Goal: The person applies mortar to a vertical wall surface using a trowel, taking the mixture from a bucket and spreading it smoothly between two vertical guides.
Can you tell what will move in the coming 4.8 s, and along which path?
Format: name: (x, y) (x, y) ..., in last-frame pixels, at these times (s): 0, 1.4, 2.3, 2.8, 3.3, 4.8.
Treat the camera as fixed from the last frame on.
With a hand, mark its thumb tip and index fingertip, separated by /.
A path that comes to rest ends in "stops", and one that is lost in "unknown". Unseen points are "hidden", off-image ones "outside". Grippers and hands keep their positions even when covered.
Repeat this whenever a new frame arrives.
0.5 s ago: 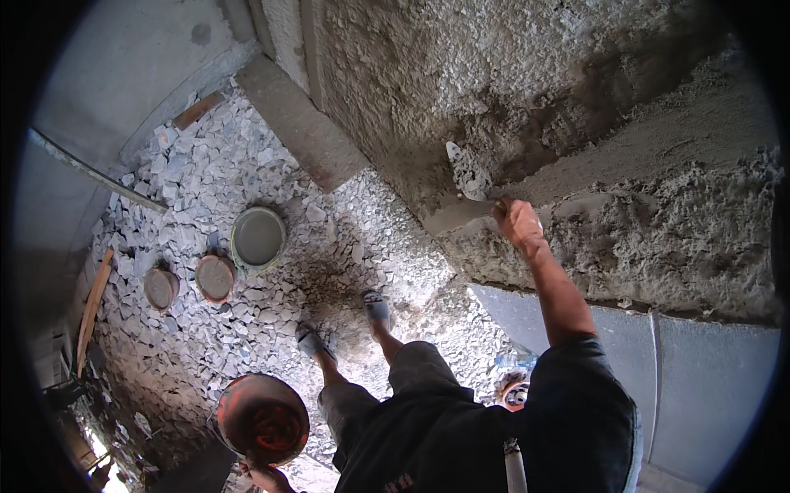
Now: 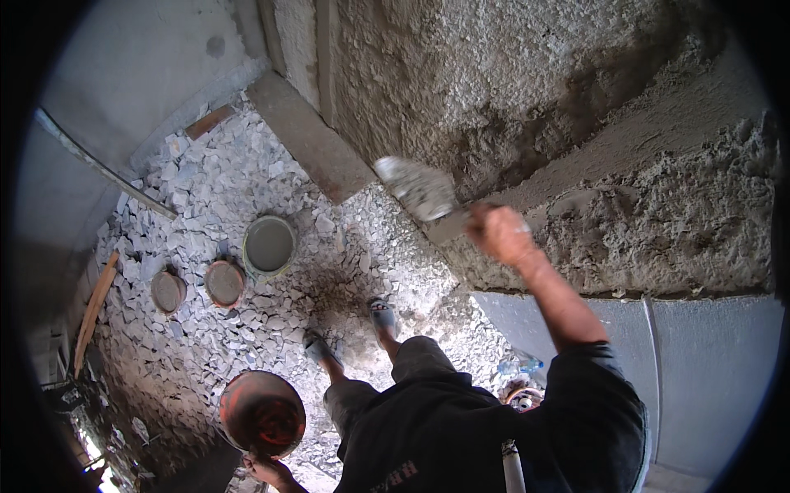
steel trowel with wooden handle: (426, 195) (467, 163) (285, 314) (508, 111) (389, 294) (327, 278)
red mortar bucket: (262, 414) (256, 422) (256, 421) (275, 444) (254, 408) (193, 342)
left hand: (249, 448)/(249, 447) (250, 458)/(246, 454) (248, 458)/(248, 452) (272, 473)/(269, 470) (247, 430)/(251, 436) (248, 319)/(241, 312)
right hand: (474, 226)/(478, 223) (486, 193)/(492, 188) (352, 319)/(351, 315) (523, 164)/(522, 160) (407, 321)/(415, 323) (341, 213)/(345, 221)

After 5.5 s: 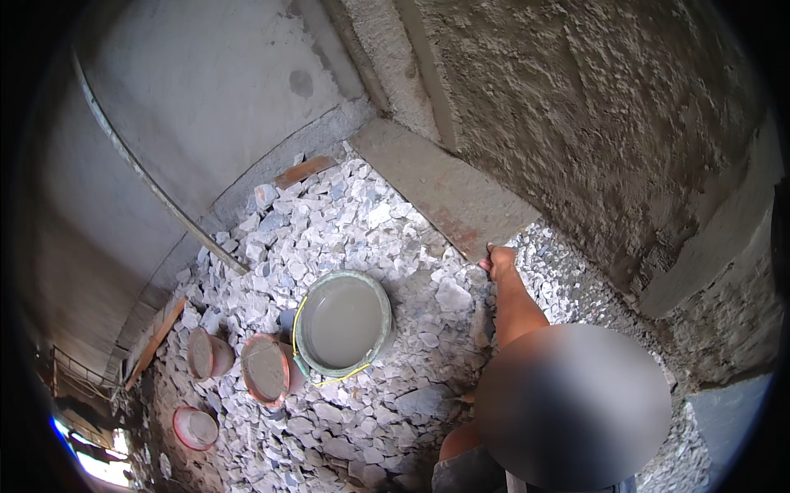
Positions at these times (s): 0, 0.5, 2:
long mortar-covered board: (442, 189) (448, 195) (533, 302)
left hand: outside outside (481, 339)/(472, 335)
right hand: (487, 245)/(488, 247) (497, 255)/(501, 256) (631, 436)/(634, 440)

